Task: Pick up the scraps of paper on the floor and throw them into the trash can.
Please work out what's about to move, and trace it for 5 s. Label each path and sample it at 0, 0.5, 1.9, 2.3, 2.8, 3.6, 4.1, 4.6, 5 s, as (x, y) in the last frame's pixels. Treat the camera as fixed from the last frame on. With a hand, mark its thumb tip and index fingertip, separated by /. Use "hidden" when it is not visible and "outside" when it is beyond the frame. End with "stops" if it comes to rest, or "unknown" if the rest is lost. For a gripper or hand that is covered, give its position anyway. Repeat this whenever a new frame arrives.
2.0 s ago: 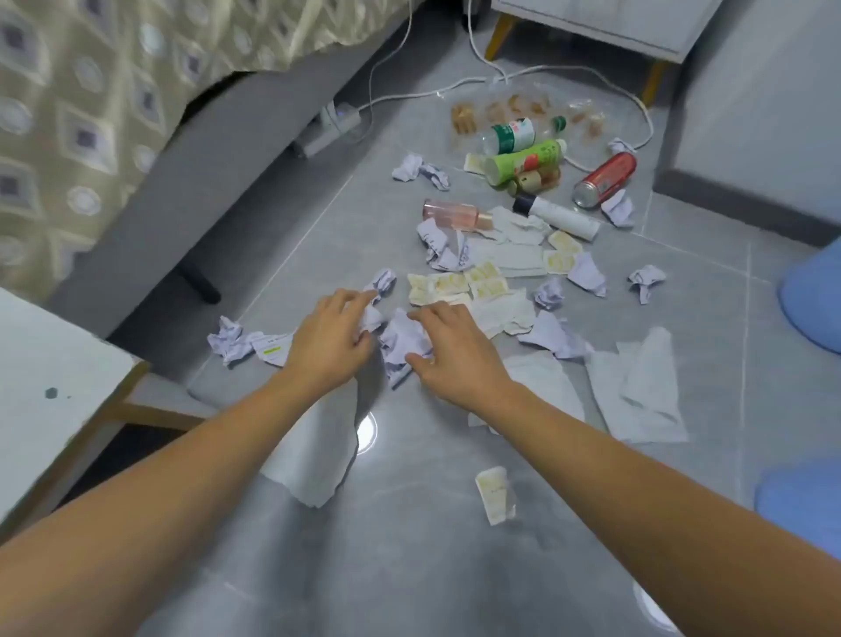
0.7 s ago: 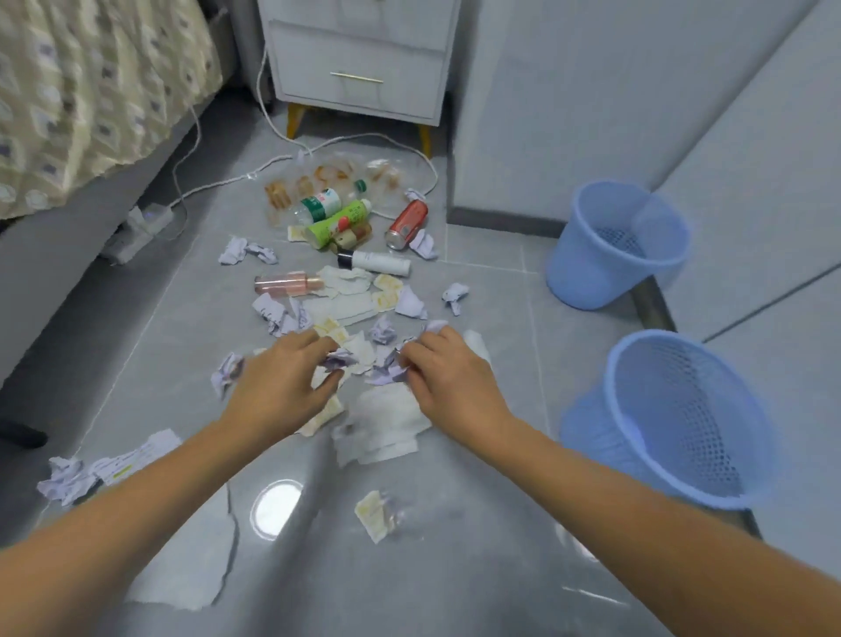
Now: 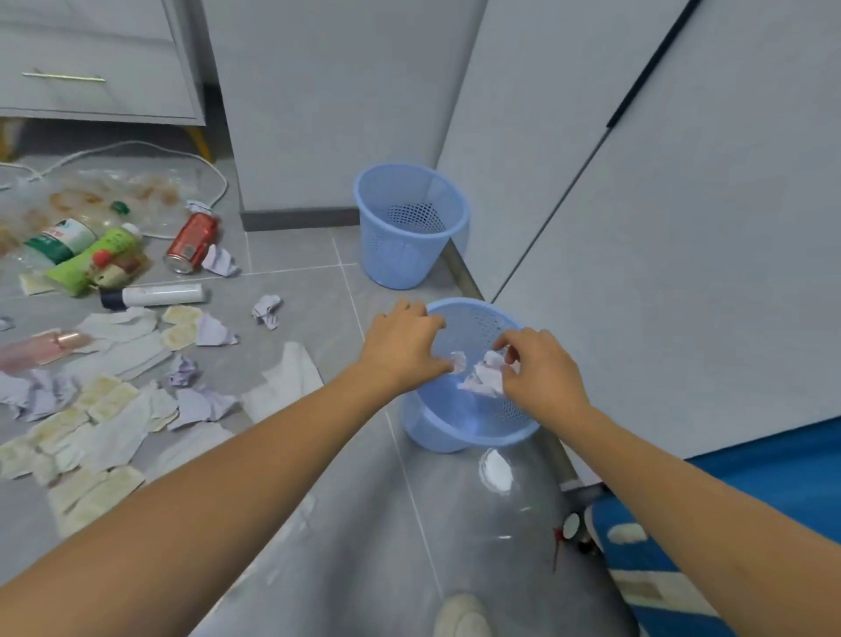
crumpled lavender paper: (486, 376) (460, 419) (460, 419) (460, 419) hidden hidden hidden hidden hidden
small yellowish paper scrap: (199, 586) (199, 586) (259, 477) (434, 351) hidden hidden hidden hidden hidden
thin grey-white paper slip: hidden hidden (289, 415) (472, 316) hidden hidden hidden hidden hidden
wrinkled white tissue: (191, 449) (191, 449) (191, 449) (191, 449) (191, 449) (171, 495) (176, 499) (215, 412) (465, 331)
left hand: (454, 360)/(443, 322) (251, 407)/(245, 392) (255, 471)/(247, 473) (426, 345)/(426, 341) (322, 392)/(320, 379) (88, 526)/(77, 488) (104, 513)/(105, 526) (155, 430)/(142, 449) (425, 333)/(409, 345)
right hand: (512, 366)/(497, 354) (302, 396)/(292, 385) (321, 434)/(321, 433) (487, 343)/(492, 350) (354, 357)/(352, 343) (185, 503)/(173, 476) (191, 487)/(197, 488) (244, 407)/(236, 408) (496, 339)/(490, 342)

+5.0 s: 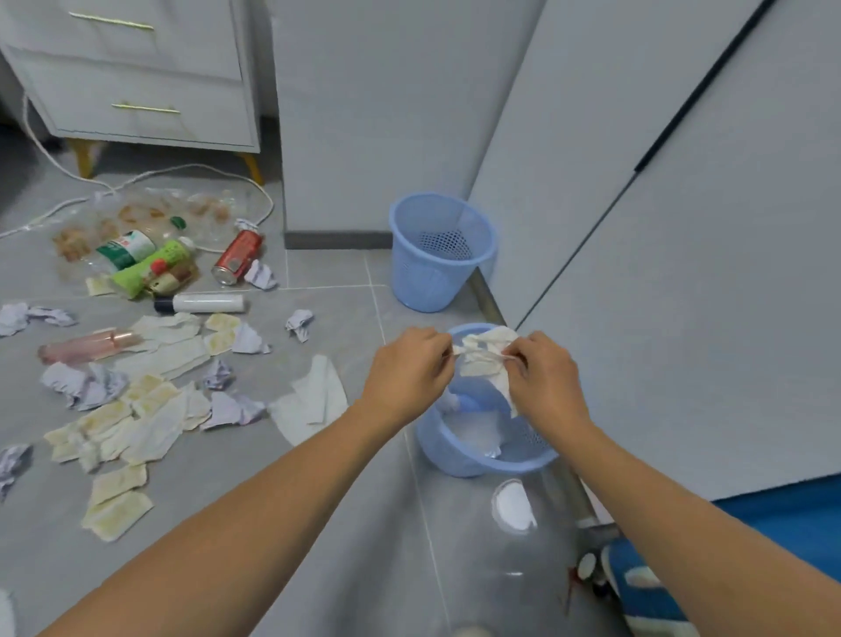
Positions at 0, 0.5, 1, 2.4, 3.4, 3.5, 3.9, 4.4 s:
wrinkled white tissue: (489, 355) (485, 423) (485, 423) (485, 423) (485, 423) hidden hidden hidden
yellow-printed paper square: (118, 482) (118, 482) (94, 491) (330, 359) hidden hidden hidden hidden
yellow-printed paper square: (118, 514) (118, 514) (113, 513) (279, 384) hidden hidden hidden hidden
pale yellow paper square: hidden hidden hidden (56, 561) (56, 561) (53, 568) (42, 591) (100, 518)
large white tissue sheet: outside outside outside outside outside outside outside (71, 578)
left hand: (450, 353)/(434, 364) (357, 398)/(354, 395) (130, 519)/(126, 505) (284, 404)/(278, 402) (186, 461)/(185, 449) (116, 508)/(115, 494) outside (58, 562)/(66, 552)
right hand: (518, 365)/(512, 368) (390, 371)/(385, 365) (151, 488)/(128, 478) (351, 367)/(346, 369) (237, 427)/(224, 421) (181, 463)/(165, 456) (82, 583)/(42, 560) (134, 507)/(126, 507)

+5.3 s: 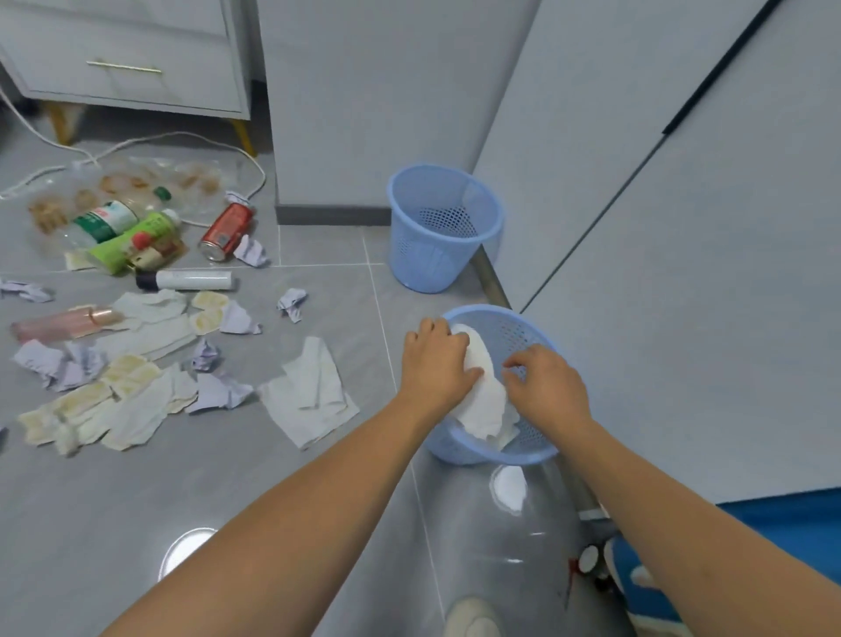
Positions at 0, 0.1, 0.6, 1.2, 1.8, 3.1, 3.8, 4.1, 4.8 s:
large white tissue sheet: (478, 387) (486, 408) hidden hidden hidden hidden hidden hidden hidden
partly crumpled printed paper: outside outside outside outside outside (453, 342) hidden hidden hidden
twisted lavender paper scrap: outside outside outside outside outside (495, 352) (498, 396) stops
folded white tissue: (309, 394) (309, 394) (309, 394) (309, 394) (309, 394) (309, 394) (309, 394) (298, 393) (302, 418)
left hand: (479, 362)/(464, 345) (479, 361)/(467, 341) (144, 417)/(144, 411) outside outside (445, 315)/(444, 309) (358, 364)/(354, 355) (291, 418)/(282, 404) (270, 451)/(270, 439)
right hand: (509, 369)/(506, 367) (510, 358)/(506, 363) (204, 367)/(198, 365) outside outside (499, 355)/(503, 343) (405, 343)/(396, 325) (316, 388)/(302, 369) (326, 400)/(335, 405)

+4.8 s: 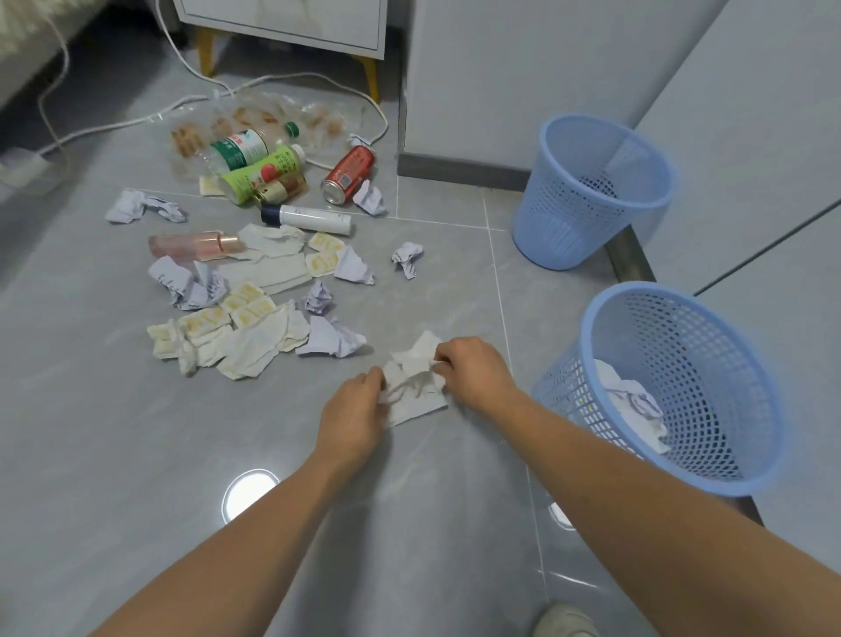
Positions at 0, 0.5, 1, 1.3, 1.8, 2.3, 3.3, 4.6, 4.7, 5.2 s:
folded white tissue: (414, 380) (516, 305) (716, 394) (648, 390) (648, 390) hidden hidden hidden hidden hidden
white tissue scrap: (255, 344) (255, 344) (255, 344) (255, 344) (255, 344) (278, 319) (604, 262) hidden hidden hidden
creased lavender paper piece: (330, 339) (330, 339) (330, 339) (330, 339) (330, 339) (310, 338) (631, 279) hidden hidden hidden
cream tissue scrap: hidden hidden hidden hidden hidden hidden (206, 309) (197, 333) (182, 324) (183, 331)
yellow-printed paper square: hidden hidden hidden hidden hidden hidden (297, 307) (260, 333) (255, 337) (265, 345)
left hand: (378, 409)/(380, 396) (435, 343)/(446, 348) (689, 363)/(697, 340) (607, 335)/(600, 320) (293, 336)/(288, 320) (274, 345)/(272, 321) (565, 259)/(568, 265) (214, 362)/(217, 345) (209, 373)/(210, 357) (193, 370)/(192, 373)
right hand: (442, 365)/(451, 373) (557, 310)/(538, 312) (762, 416)/(723, 393) (654, 327)/(631, 316) (364, 316)/(354, 297) (314, 355)/(319, 329) (633, 287)/(640, 285) (276, 354)/(270, 324) (269, 363)/(262, 329) (294, 353)/(285, 350)

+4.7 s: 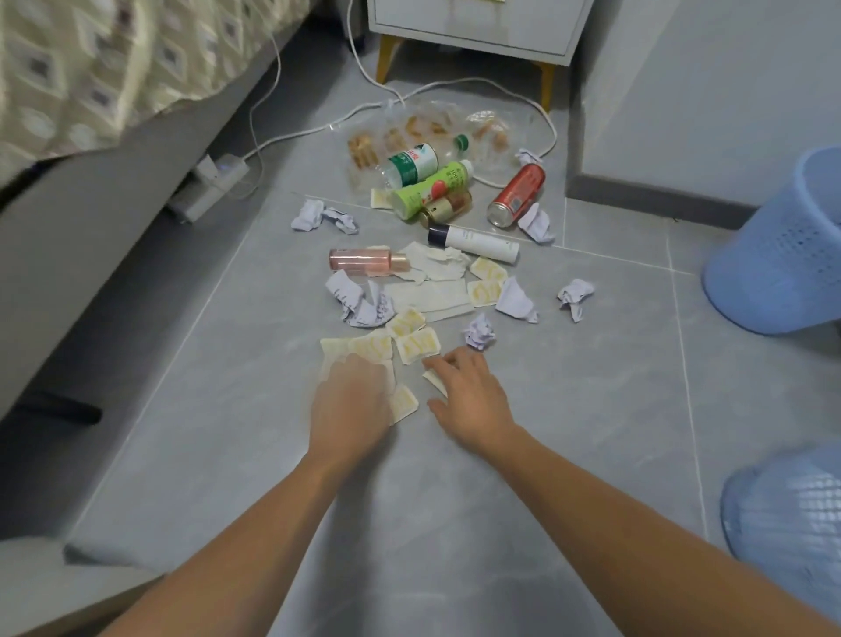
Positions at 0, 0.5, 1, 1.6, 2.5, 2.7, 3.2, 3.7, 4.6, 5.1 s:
cream tissue scrap: (374, 361) (375, 369) (456, 339) outside hidden hidden hidden hidden hidden hidden
yellow-printed paper square: (435, 381) (445, 394) (533, 361) outside hidden hidden hidden hidden hidden hidden
yellow-printed paper square: (403, 402) (403, 402) (403, 402) (403, 402) (403, 402) (407, 410) (402, 415) (708, 375) hidden hidden
yellow-printed paper square: (418, 344) (418, 344) (418, 344) (418, 344) (418, 344) (419, 343) (432, 372) (732, 367) hidden hidden
yellow-printed paper square: (372, 344) (372, 344) (372, 344) (372, 344) (372, 344) (372, 344) (372, 344) (372, 344) (372, 344) (384, 381)
twisted white and yellow scrap: (332, 352) (332, 352) (332, 352) (332, 352) (332, 352) (332, 352) (332, 352) (332, 352) (332, 352) (327, 370)
left hand: (376, 401)/(377, 384) (363, 396)/(364, 400) (419, 368)/(412, 371) outside (462, 410)/(460, 396) (401, 430)/(398, 407) (393, 431)/(384, 432) (678, 392)/(672, 379) (612, 408)/(599, 386) (336, 388)/(330, 353)
right hand: (431, 399)/(427, 362) (457, 394)/(448, 390) (518, 372)/(511, 358) outside (522, 380)/(510, 360) (443, 374)/(425, 344) (452, 376)/(438, 362) (759, 384)/(762, 371) (658, 381)/(653, 359) (395, 395)/(383, 363)

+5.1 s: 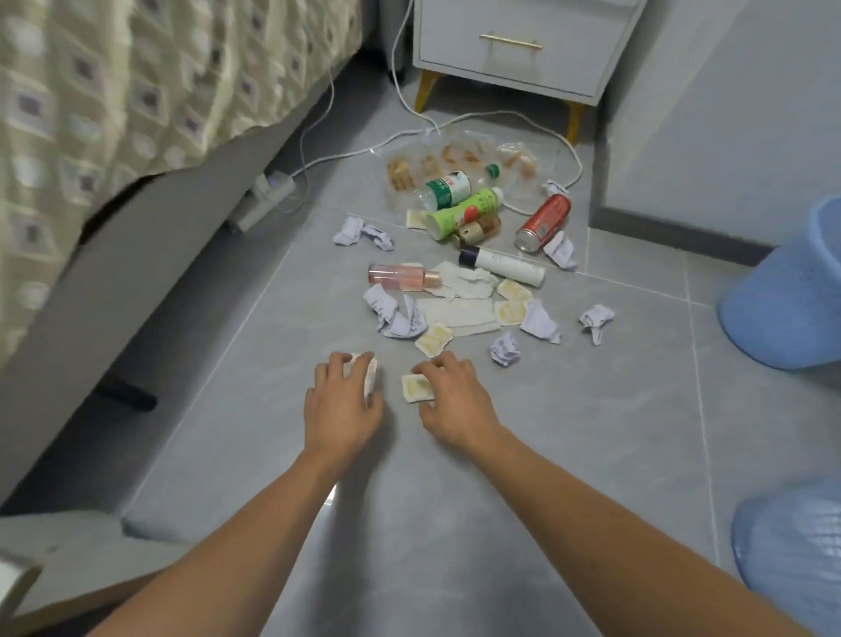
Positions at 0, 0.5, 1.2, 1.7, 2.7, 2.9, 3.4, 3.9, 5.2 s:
yellow-printed paper square: (418, 387) (415, 399) (779, 409) hidden hidden hidden hidden hidden hidden
twisted white and yellow scrap: (367, 374) (377, 384) (690, 385) hidden hidden hidden hidden hidden hidden
small lavender paper ball: (505, 349) (505, 349) (505, 349) (505, 349) (510, 346) (520, 364) (799, 404) hidden hidden
crumpled white printed paper: (597, 320) (597, 320) (597, 320) (597, 320) (584, 321) (588, 351) outside hidden hidden
left hand: (373, 391)/(369, 359) (369, 391)/(378, 385) (686, 395)/(711, 390) outside (513, 361)/(515, 356) (516, 370)/(521, 368) (824, 421)/(813, 397) outside (429, 362)/(435, 341)
right hand: (427, 401)/(416, 371) (426, 401)/(418, 392) (802, 430)/(803, 418) outside (595, 337)/(579, 311) (595, 354)/(582, 346) outside outside (524, 354)/(520, 319)

